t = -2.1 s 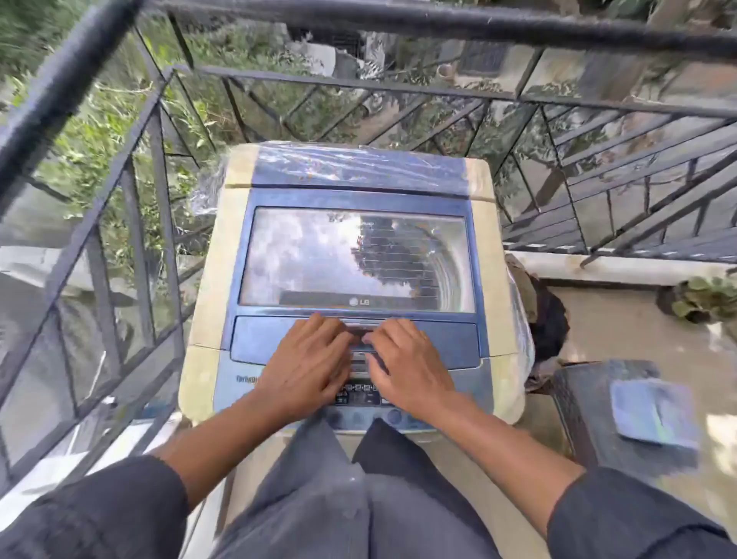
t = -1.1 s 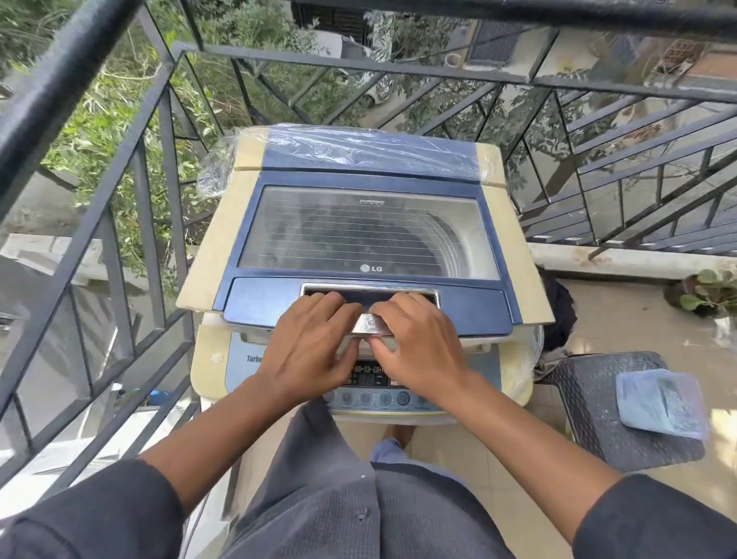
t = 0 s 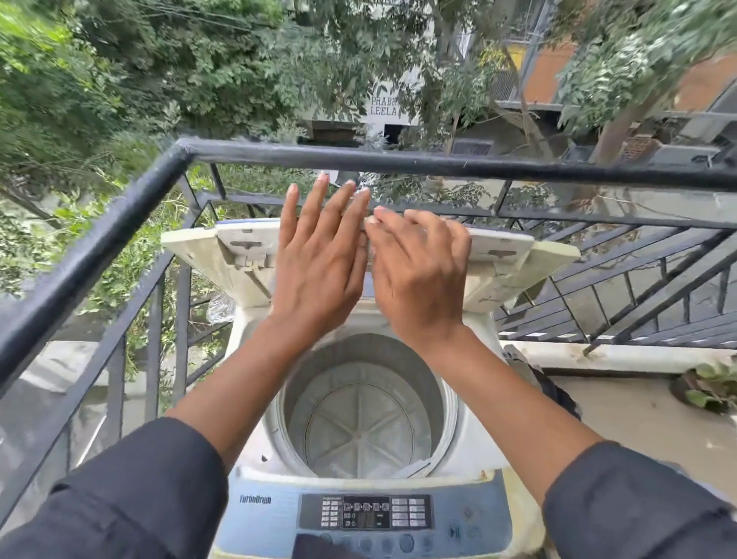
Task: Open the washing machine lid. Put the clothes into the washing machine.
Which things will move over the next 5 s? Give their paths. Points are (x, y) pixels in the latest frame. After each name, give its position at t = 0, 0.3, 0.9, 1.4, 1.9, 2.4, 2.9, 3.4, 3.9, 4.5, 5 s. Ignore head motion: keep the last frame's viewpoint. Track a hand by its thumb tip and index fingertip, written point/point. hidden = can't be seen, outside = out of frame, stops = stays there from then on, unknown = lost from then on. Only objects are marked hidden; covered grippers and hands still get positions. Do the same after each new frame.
washing machine lid with glass window: (368, 263) (370, 253) (367, 242) (365, 245) (354, 253) stops
olive brown garment: (520, 374) (520, 374) (520, 374) (520, 374) (520, 374) (520, 374) (520, 374) (520, 374) (520, 374) (510, 362) (539, 353)
left hand: (359, 227)/(356, 185) (366, 222)/(351, 167) (356, 231)/(350, 159) (353, 237)/(348, 166) (361, 243)/(349, 163) (373, 270)/(365, 190) (437, 338)/(454, 278) (555, 340)/(564, 309) (566, 356)/(559, 332) (539, 369)/(518, 350) (588, 369)/(506, 324)
right hand: (384, 239)/(376, 217) (376, 236)/(383, 184) (369, 211)/(378, 144) (379, 215)/(380, 147) (386, 223)/(396, 155) (397, 240)/(424, 180) (471, 327)/(501, 289) (580, 357)/(589, 337) (545, 394)/(544, 371) (527, 392)/(518, 393) (573, 351)/(569, 344)

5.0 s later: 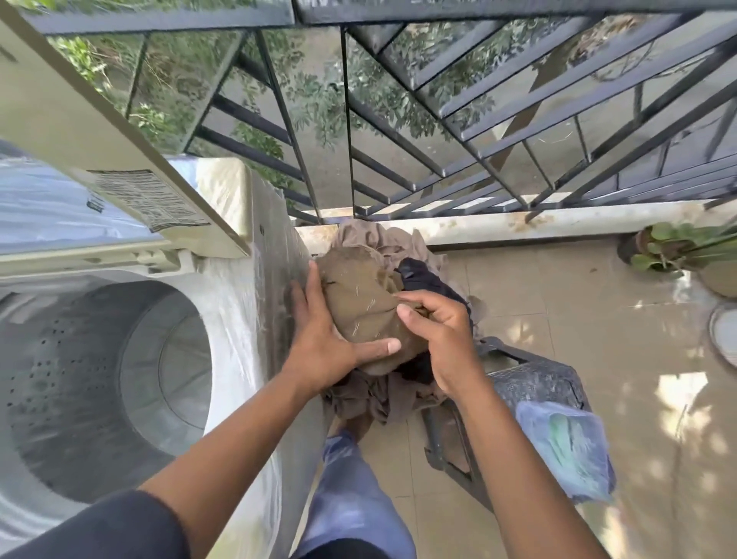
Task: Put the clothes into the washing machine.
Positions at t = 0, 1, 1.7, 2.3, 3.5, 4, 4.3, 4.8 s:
olive brown garment: (363, 302) (359, 341) (350, 323) (365, 314) (135, 422) (172, 401) stops
left hand: (404, 346)/(313, 259) (372, 338)/(353, 281) (368, 308)/(354, 271) (333, 424)/(311, 257) outside/(18, 412) (8, 427)/(38, 396) (78, 390)/(108, 362) (351, 354)/(365, 328)
right hand: (400, 307)/(393, 296) (413, 335)/(431, 299) (390, 314)/(376, 322) (398, 343)/(372, 310) (92, 448)/(113, 414) (59, 416)/(59, 395) (139, 375)/(125, 360) (390, 343)/(393, 323)

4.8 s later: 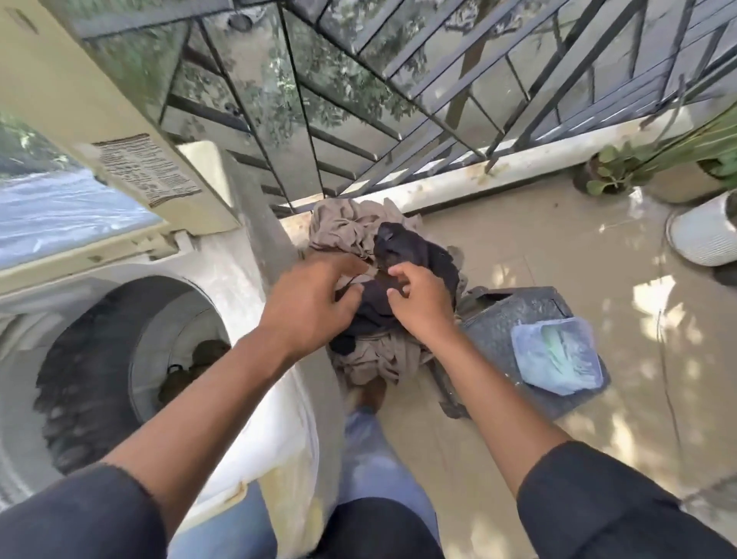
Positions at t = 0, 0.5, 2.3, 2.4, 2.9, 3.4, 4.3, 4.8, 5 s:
dark purple-black garment: (405, 265) (405, 265) (372, 267) (370, 261) (389, 228) (360, 243) (290, 278) (9, 412) (42, 427)
left hand: (357, 286)/(364, 267) (385, 292)/(382, 278) (348, 223)/(384, 201) (337, 253)/(361, 221) (417, 293)/(365, 213) (339, 232)/(335, 211) (212, 325)/(193, 251) outside outside
right hand: (388, 288)/(386, 271) (410, 314)/(396, 285) (431, 288)/(427, 287) (443, 276)/(428, 268) (400, 243)/(391, 235) (465, 235)/(456, 235) (352, 269)/(347, 202) (41, 432)/outside (62, 423)/(12, 372)

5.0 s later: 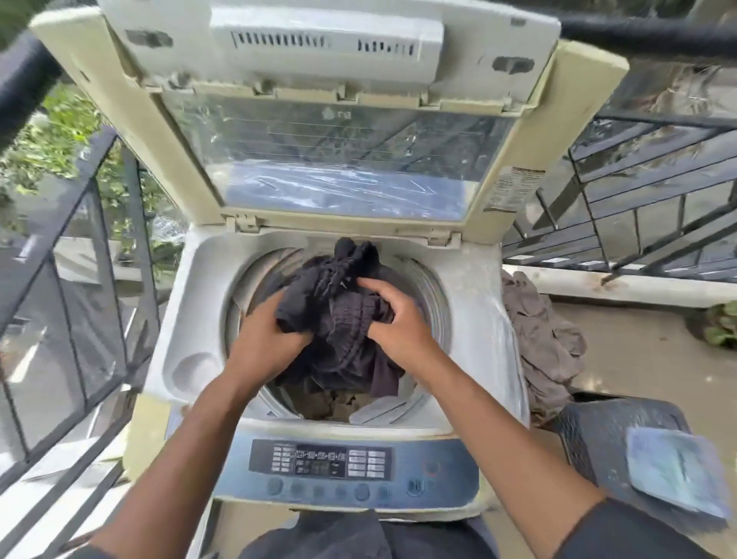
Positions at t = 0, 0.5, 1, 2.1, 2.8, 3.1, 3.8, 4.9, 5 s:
dark purple-black garment: (336, 323) (342, 357) (369, 336) stops
large beige cloth: (541, 340) (541, 340) (541, 340) (541, 340) (541, 340) (531, 311) (575, 299) (639, 295) (632, 293)
left hand: (315, 331)/(321, 293) (321, 336)/(312, 322) (332, 313)/(332, 304) (509, 305)/(526, 299) (551, 341)/(541, 335) (541, 338)/(528, 330) (534, 350)/(509, 321) (682, 208)/(704, 199) (671, 200)/(693, 194)
right hand: (364, 323)/(355, 277) (359, 339)/(354, 317) (385, 301)/(384, 280) (566, 330)/(566, 312) (545, 368)/(540, 360) (512, 354)/(520, 348) (546, 340)/(545, 337) (554, 338)/(552, 334) (564, 329)/(558, 329)

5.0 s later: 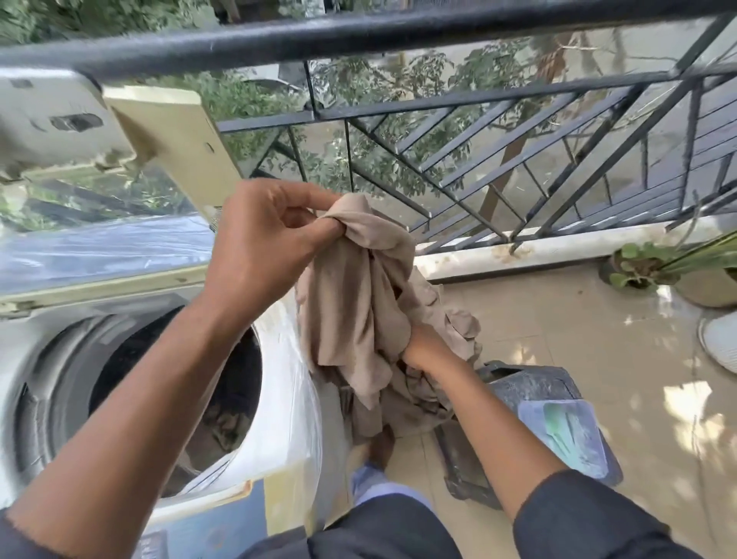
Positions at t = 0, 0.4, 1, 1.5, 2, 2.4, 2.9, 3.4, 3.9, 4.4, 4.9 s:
large beige cloth: (368, 311) (377, 316) (381, 359) (376, 310) (370, 320) (375, 350) (366, 326) (352, 304) (383, 323) (384, 333) (359, 317)
left hand: (338, 220)/(353, 211) (282, 232)/(282, 243) (343, 319)/(359, 267) (334, 249)/(342, 230) (310, 265)/(304, 251) (399, 314)/(364, 223) (325, 252)/(323, 228) (311, 246)/(299, 222) (378, 284)/(338, 222) (352, 286)/(332, 251) (339, 278)/(315, 254)
right hand: (385, 338)/(389, 337) (475, 300)/(463, 300) (354, 289)/(353, 301) (422, 347)/(420, 329) (441, 275)/(425, 282) (381, 244)/(360, 244) (424, 305)/(412, 276) (412, 319)/(394, 314) (405, 245)/(417, 254) (352, 246)/(347, 254) (405, 336)/(399, 299)

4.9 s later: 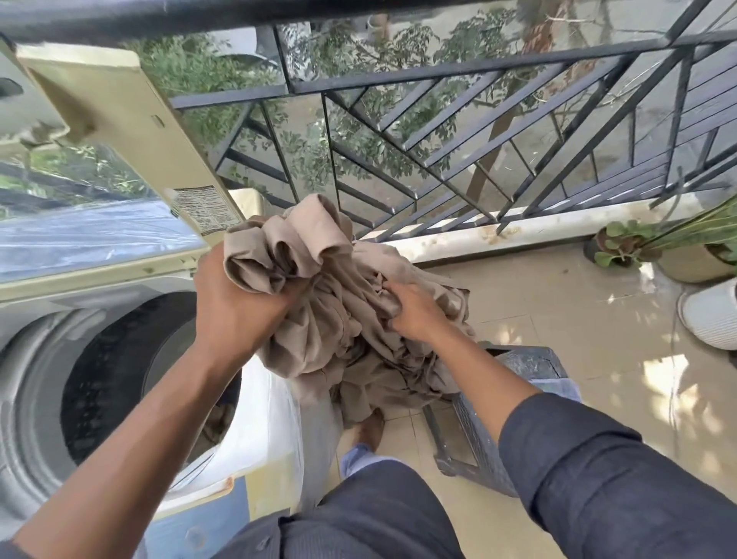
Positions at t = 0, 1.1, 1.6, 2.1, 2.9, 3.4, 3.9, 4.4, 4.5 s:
large beige cloth: (340, 305) (366, 310) (335, 275) (363, 287) (353, 271) (350, 275) (351, 282) (345, 284) (348, 289)
left hand: (315, 266)/(287, 240) (344, 265)/(318, 246) (313, 222)/(290, 202) (329, 251)/(302, 232) (326, 229)/(298, 209) (316, 234)/(293, 215) (329, 235)/(314, 230) (365, 279)/(331, 234) (355, 268)/(325, 227)
right hand: (390, 322)/(383, 285) (353, 224)/(344, 234) (399, 345)/(405, 311) (438, 219)/(417, 234) (427, 312)/(425, 265) (451, 290)/(434, 287) (381, 224)/(370, 257) (353, 302)/(315, 268) (386, 286)/(345, 257)

